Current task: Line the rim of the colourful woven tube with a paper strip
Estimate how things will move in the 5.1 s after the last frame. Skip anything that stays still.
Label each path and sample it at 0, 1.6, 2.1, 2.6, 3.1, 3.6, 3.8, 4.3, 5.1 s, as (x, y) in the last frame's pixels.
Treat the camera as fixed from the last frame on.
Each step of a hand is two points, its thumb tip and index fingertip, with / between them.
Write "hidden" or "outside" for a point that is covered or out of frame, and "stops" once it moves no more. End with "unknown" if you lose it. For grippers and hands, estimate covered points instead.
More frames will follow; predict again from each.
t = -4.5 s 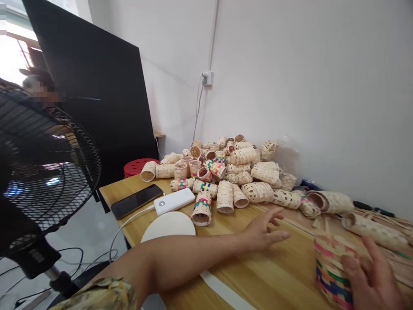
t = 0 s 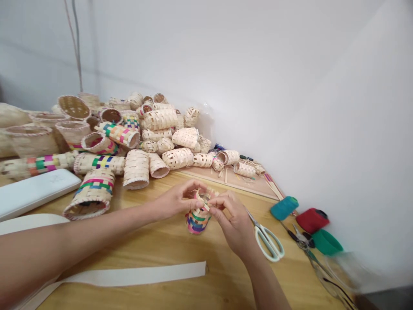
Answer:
left hand: (205, 204)/(206, 192) (204, 198)/(198, 199) (203, 201)/(206, 181) (204, 205)/(209, 188) (198, 186)/(199, 179) (199, 186)/(203, 179) (199, 187)/(209, 186) (204, 195)/(207, 189) (202, 194)/(207, 190)
right hand: (211, 207)/(207, 208) (209, 205)/(211, 192) (216, 203)/(209, 203) (216, 205)/(207, 208) (199, 210)/(212, 184) (201, 205)/(215, 181) (199, 208)/(214, 183) (195, 209)/(211, 184) (209, 202)/(207, 193)

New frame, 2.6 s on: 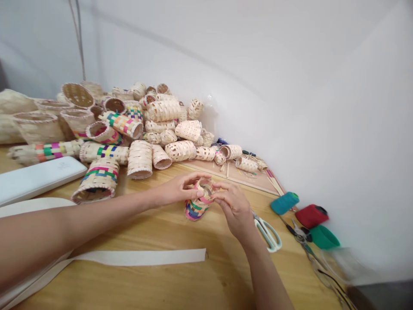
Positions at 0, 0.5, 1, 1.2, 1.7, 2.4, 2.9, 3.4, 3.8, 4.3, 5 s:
left hand: (206, 196)/(211, 180) (201, 178)/(201, 171) (201, 178)/(206, 171) (201, 179)/(211, 178) (206, 186)/(209, 182) (204, 185)/(209, 182) (204, 189)/(208, 175) (209, 196)/(206, 181) (210, 195)/(207, 181) (197, 173)/(210, 173) (203, 180)/(210, 175)
right hand: (217, 197)/(208, 199) (201, 200)/(213, 177) (203, 197)/(217, 174) (200, 199)/(216, 176) (197, 200)/(213, 177) (211, 193)/(209, 185) (208, 196)/(207, 195) (208, 200)/(207, 203) (205, 200)/(204, 200) (210, 196)/(209, 200) (209, 194)/(217, 175)

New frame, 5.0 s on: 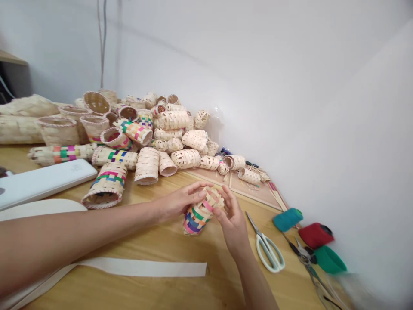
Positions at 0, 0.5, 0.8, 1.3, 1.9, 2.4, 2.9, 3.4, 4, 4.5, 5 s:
left hand: (209, 192)/(215, 187) (208, 188)/(214, 183) (206, 195)/(212, 191) (206, 202)/(209, 194) (204, 207)/(210, 191) (206, 202)/(210, 193) (207, 202)/(210, 190) (204, 195)/(210, 189) (204, 193)/(210, 191) (205, 191)/(209, 192) (204, 189)/(208, 193)
right hand: (213, 206)/(221, 186) (212, 207)/(217, 189) (208, 213)/(214, 194) (210, 215)/(214, 199) (210, 210)/(215, 193) (211, 206)/(216, 188) (210, 205)/(213, 190) stops

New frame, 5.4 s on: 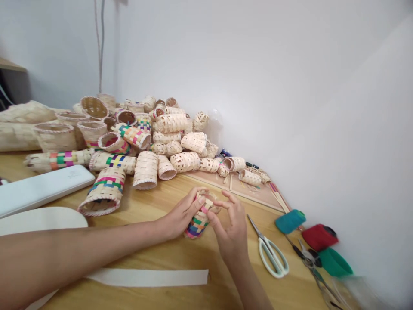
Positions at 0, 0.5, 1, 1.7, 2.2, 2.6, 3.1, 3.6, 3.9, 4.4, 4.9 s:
left hand: (205, 197)/(209, 193) (206, 199)/(210, 195) (205, 199)/(211, 195) (207, 200)/(214, 196) (208, 202)/(213, 197) (208, 202)/(214, 197) (209, 201)/(212, 196) (209, 204)/(213, 196) (208, 202)/(210, 194) (204, 193)/(209, 187) (205, 201)/(212, 190)
right hand: (210, 212)/(215, 203) (208, 213)/(208, 213) (209, 213)/(207, 216) (208, 216)/(209, 218) (208, 217)/(210, 221) (208, 218)/(209, 222) (207, 218)/(207, 221) (207, 217)/(208, 226) (208, 220)/(217, 196) (200, 221)/(217, 189) (214, 208)/(211, 192)

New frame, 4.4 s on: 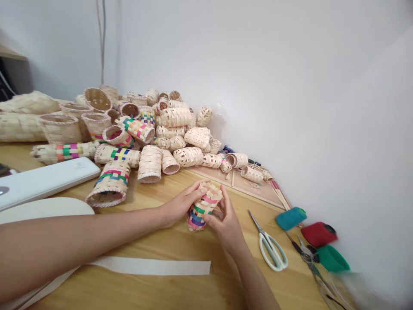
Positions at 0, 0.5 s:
right hand: (204, 215)/(221, 185) (218, 203)/(215, 187)

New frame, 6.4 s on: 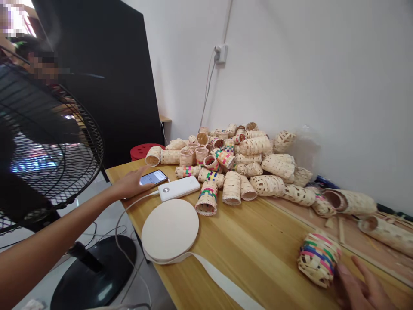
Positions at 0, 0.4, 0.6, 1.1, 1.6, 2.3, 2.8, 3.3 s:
colourful woven tube: (319, 258) (319, 258) (324, 260) (310, 243) (312, 248) (319, 254) (297, 230) (291, 227)
left hand: (154, 184)/(152, 166) (228, 193)/(232, 168) (305, 239)/(307, 216) (294, 223)/(287, 204) (301, 254)/(305, 225) (299, 254)/(299, 217) (296, 247)/(288, 210) (294, 241)/(283, 206)

